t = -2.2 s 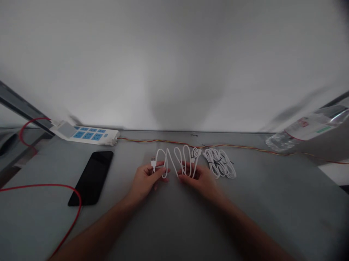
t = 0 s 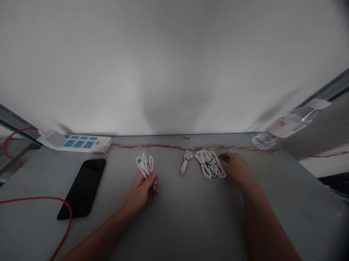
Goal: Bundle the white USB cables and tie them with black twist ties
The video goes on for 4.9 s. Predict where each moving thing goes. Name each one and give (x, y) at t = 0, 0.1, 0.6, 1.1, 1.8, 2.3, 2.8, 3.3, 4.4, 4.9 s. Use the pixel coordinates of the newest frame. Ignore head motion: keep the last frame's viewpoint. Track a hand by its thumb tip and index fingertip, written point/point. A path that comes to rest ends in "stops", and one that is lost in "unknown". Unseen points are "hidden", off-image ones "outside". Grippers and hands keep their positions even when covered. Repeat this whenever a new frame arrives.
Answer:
white USB cable: (147, 170) (146, 169) (156, 171) (164, 175) (167, 177) (170, 176) (172, 178) (171, 179) (170, 188) (172, 179)
black twist tie: hidden hidden (191, 143) (152, 174) (161, 175) (166, 178) (167, 182) (172, 178) (170, 186) (173, 177)
left hand: (158, 170)/(155, 174) (157, 171)/(155, 171) (156, 170)/(162, 175) (162, 176)/(169, 179) (165, 181)/(167, 182) (164, 181)/(170, 174) (165, 184)/(170, 173) (164, 191)/(172, 170) (165, 191)/(170, 176) (168, 183)/(167, 200)
right hand: (220, 158)/(219, 157) (217, 160)/(217, 163) (204, 153)/(202, 152) (173, 180)/(168, 180) (167, 187)/(170, 194) (168, 181)/(165, 188) (167, 187)/(167, 190) (172, 179)/(173, 183) (173, 185)/(172, 191) (175, 175)/(173, 178)

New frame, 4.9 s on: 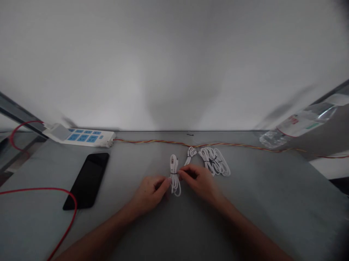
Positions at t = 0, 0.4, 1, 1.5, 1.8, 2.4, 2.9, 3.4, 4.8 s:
white USB cable: (175, 175) (184, 162) (183, 164) (182, 163) (175, 169) (168, 176) (166, 174) (167, 176) (141, 164)
black twist tie: (176, 173) (185, 161) (182, 159) (180, 160) (176, 166) (172, 173) (171, 171) (172, 172) (169, 156)
left hand: (171, 179)/(169, 195) (171, 182)/(172, 190) (169, 181)/(171, 183) (170, 182)/(172, 185) (170, 175)/(171, 167) (170, 174)/(170, 170) (166, 170)/(169, 167) (167, 173)/(172, 165) (151, 159)/(149, 156)
right hand: (178, 171)/(176, 174) (190, 158)/(189, 157) (186, 162)/(185, 159) (178, 162)/(177, 157) (181, 163)/(178, 162) (179, 172)/(175, 171) (181, 172)/(179, 176) (177, 174)/(174, 176) (187, 159)/(185, 160)

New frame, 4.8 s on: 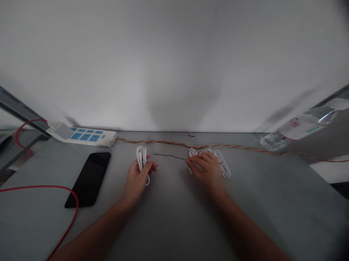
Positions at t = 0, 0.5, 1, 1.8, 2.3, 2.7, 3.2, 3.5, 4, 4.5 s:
white USB cable: (143, 164) (147, 161) (137, 161) (128, 172) stops
white USB cable: (193, 154) (193, 154) (193, 161) (168, 180) (165, 177) (167, 180) (156, 181) (161, 180) (168, 187) (155, 172)
black twist tie: (171, 156) (176, 148) stops
black twist tie: hidden hidden (194, 158) (174, 177) (172, 174) (175, 176) (172, 177) (174, 178) (170, 180) (174, 169)
left hand: (153, 159)/(151, 156) (149, 165)/(147, 151) (136, 164)/(137, 149) (173, 177)/(175, 174) (169, 171)/(168, 170) (172, 177)/(172, 174) (158, 167)/(169, 177) (174, 189)/(171, 179) (168, 196)/(169, 163) (162, 170)/(164, 174)
right hand: (188, 159)/(186, 161) (194, 153)/(193, 150) (198, 157)/(195, 152) (179, 176)/(176, 177) (176, 181)/(170, 181) (182, 172)/(180, 175) (179, 177)/(178, 181) (178, 180)/(178, 185) (179, 181)/(179, 183) (185, 174)/(184, 176)

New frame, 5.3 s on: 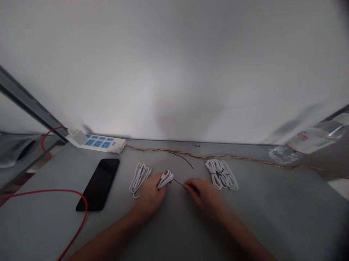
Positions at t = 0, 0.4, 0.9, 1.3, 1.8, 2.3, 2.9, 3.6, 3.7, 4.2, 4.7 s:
white USB cable: (165, 180) (163, 179) (159, 174) (157, 171) (149, 176) (140, 182) stops
white USB cable: (214, 174) (214, 174) (214, 174) (214, 174) (214, 174) (209, 173) (188, 181) (177, 189) (177, 187) stops
black twist tie: (179, 183) (179, 184) (183, 167) (192, 156) stops
black twist tie: hidden hidden hidden (215, 173) (215, 173) (208, 176) (186, 182) (182, 189) (181, 188) (178, 185) (182, 183)
left hand: (165, 180)/(170, 181) (166, 178)/(169, 183) (164, 175)/(163, 167) (158, 174)/(163, 166) (149, 174)/(158, 166) (170, 184)/(175, 181) (179, 187)/(182, 178) (181, 187)/(183, 183) (179, 185)/(182, 183) (178, 182)/(176, 180) (177, 181)/(180, 178)
right hand: (186, 186)/(184, 190) (188, 186)/(190, 194) (194, 172)/(192, 174) (219, 158)/(216, 155) (220, 169)/(217, 167) (209, 178)/(213, 176) (190, 181)/(189, 181) (187, 186)/(184, 189) (187, 187)/(185, 189) (184, 190)/(181, 193) (188, 184)/(187, 186)

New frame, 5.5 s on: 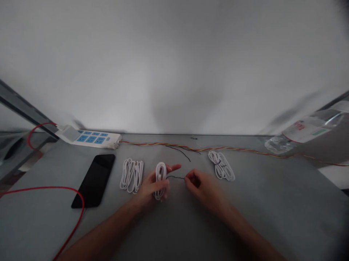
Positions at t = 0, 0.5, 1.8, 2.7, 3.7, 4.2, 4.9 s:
white USB cable: (160, 181) (158, 174) (156, 170) (143, 174) stops
white USB cable: (217, 165) (217, 165) hidden (194, 167) (171, 178) (173, 179) (172, 181)
black twist tie: (176, 177) (181, 171) (182, 157) stops
black twist tie: (218, 163) (218, 163) hidden (195, 166) (177, 177) (179, 178) (180, 178)
left hand: (170, 180)/(171, 173) (174, 178)/(169, 171) (160, 174)/(166, 162) (175, 179)/(178, 172) (176, 176)/(175, 176) (177, 177)/(175, 177) (174, 178)/(176, 177)
right hand: (186, 179)/(186, 183) (191, 173)/(192, 177) (203, 154)/(200, 152) (200, 164)/(197, 164) (182, 179)/(180, 182) (182, 180)/(179, 178) (186, 175)/(186, 180)

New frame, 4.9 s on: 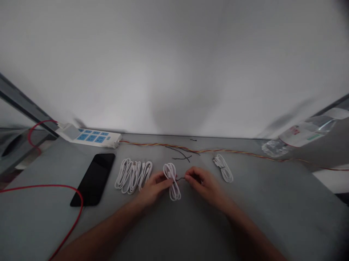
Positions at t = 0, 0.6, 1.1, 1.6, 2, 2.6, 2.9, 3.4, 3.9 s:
white USB cable: (172, 181) (157, 173) (158, 175) (154, 170) (157, 168) (152, 164) (151, 172) stops
white USB cable: (224, 167) (224, 167) (224, 167) (224, 167) (224, 167) (221, 165) (211, 159) (174, 176) (177, 183)
black twist tie: (179, 178) (179, 173) (176, 175) (177, 175) (191, 154) (192, 160) stops
left hand: (174, 178)/(176, 177) (170, 172)/(168, 173) (170, 174)/(170, 176) (169, 170)/(169, 174) (164, 171)/(156, 154) (153, 169)/(162, 159) (175, 186)/(180, 178) (181, 181)/(183, 178) (184, 185)/(182, 182)
right hand: (185, 176)/(186, 180) (189, 173)/(189, 176) (183, 179)/(179, 180) (185, 176)/(185, 184) (198, 160)/(196, 158) (217, 164)/(220, 162) (207, 162)/(206, 157) (181, 185)/(173, 178) (182, 189)/(178, 189)

